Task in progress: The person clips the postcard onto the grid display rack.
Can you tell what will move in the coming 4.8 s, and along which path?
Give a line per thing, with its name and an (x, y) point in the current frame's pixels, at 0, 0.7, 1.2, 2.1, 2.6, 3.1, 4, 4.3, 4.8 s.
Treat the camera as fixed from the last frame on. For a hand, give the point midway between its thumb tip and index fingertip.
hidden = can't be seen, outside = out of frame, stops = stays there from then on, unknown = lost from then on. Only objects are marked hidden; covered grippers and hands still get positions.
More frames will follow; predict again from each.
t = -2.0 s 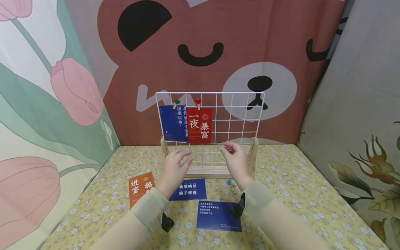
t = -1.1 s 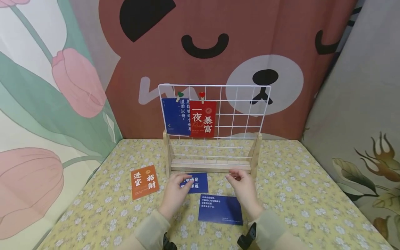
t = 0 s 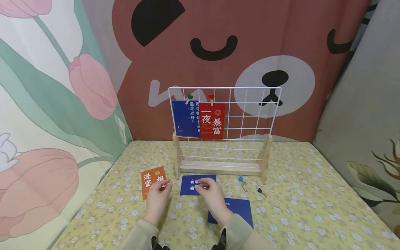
orange postcard: (154, 182) (154, 182) (155, 181) (158, 185) (161, 194) (171, 204) (171, 204) (172, 205) (182, 196)
left hand: (172, 182) (160, 180) (151, 182) (153, 189) (155, 198) (163, 207) (166, 191) (166, 191) (175, 182)
right hand: (198, 184) (183, 185) (176, 186) (177, 189) (177, 191) (180, 190) (191, 189) (196, 189) (207, 184)

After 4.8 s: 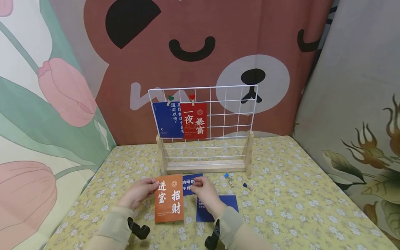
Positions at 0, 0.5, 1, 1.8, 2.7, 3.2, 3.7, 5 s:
orange postcard: (169, 198) (191, 197) (200, 197) (208, 197) (213, 170) (218, 156) (219, 146) (224, 122)
dark blue heart clip: (246, 185) (246, 185) (244, 181) (246, 178) (240, 150) (237, 137) (235, 127) (232, 102)
left hand: (162, 184) (180, 180) (189, 178) (198, 177) (203, 155) (208, 141) (209, 131) (214, 107)
right hand: (194, 184) (221, 176) (244, 182) (248, 178) (243, 147) (241, 134) (239, 123) (236, 98)

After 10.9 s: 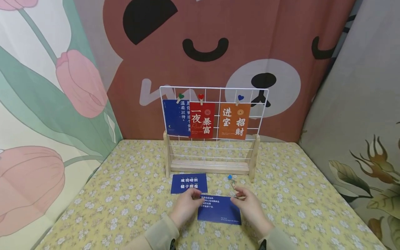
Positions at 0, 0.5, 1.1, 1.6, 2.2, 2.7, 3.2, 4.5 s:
blue postcard with small text: (219, 209) (220, 210) (220, 209) (220, 208) (220, 208) (212, 207) stops
left hand: (205, 198) (204, 197) (204, 196) (204, 196) (205, 199) (197, 198) stops
right hand: (235, 193) (235, 196) (235, 196) (235, 197) (236, 194) (240, 184) (236, 184) (232, 183)

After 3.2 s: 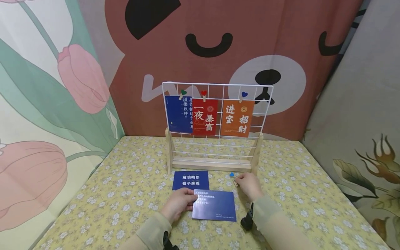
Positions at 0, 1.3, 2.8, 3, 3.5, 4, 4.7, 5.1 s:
blue postcard with small text: (214, 205) (214, 205) (214, 203) (213, 200) (201, 178) (195, 165) (193, 155) (192, 153)
teal heart clip: (236, 183) (234, 183) (226, 174) (225, 171) (221, 162) (220, 150) (208, 146) (204, 145)
left hand: (199, 197) (199, 198) (198, 194) (196, 190) (184, 173) (180, 158) (180, 152) (179, 150)
right hand: (238, 182) (234, 181) (227, 171) (226, 168) (223, 159) (221, 149) (212, 143) (207, 142)

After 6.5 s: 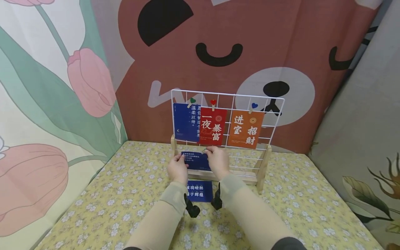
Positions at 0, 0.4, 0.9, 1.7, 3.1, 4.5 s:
left hand: (183, 154) (183, 154) (183, 154) (184, 155) (185, 178) (188, 193)
right hand: (207, 149) (205, 150) (204, 149) (208, 154) (222, 174) (230, 192)

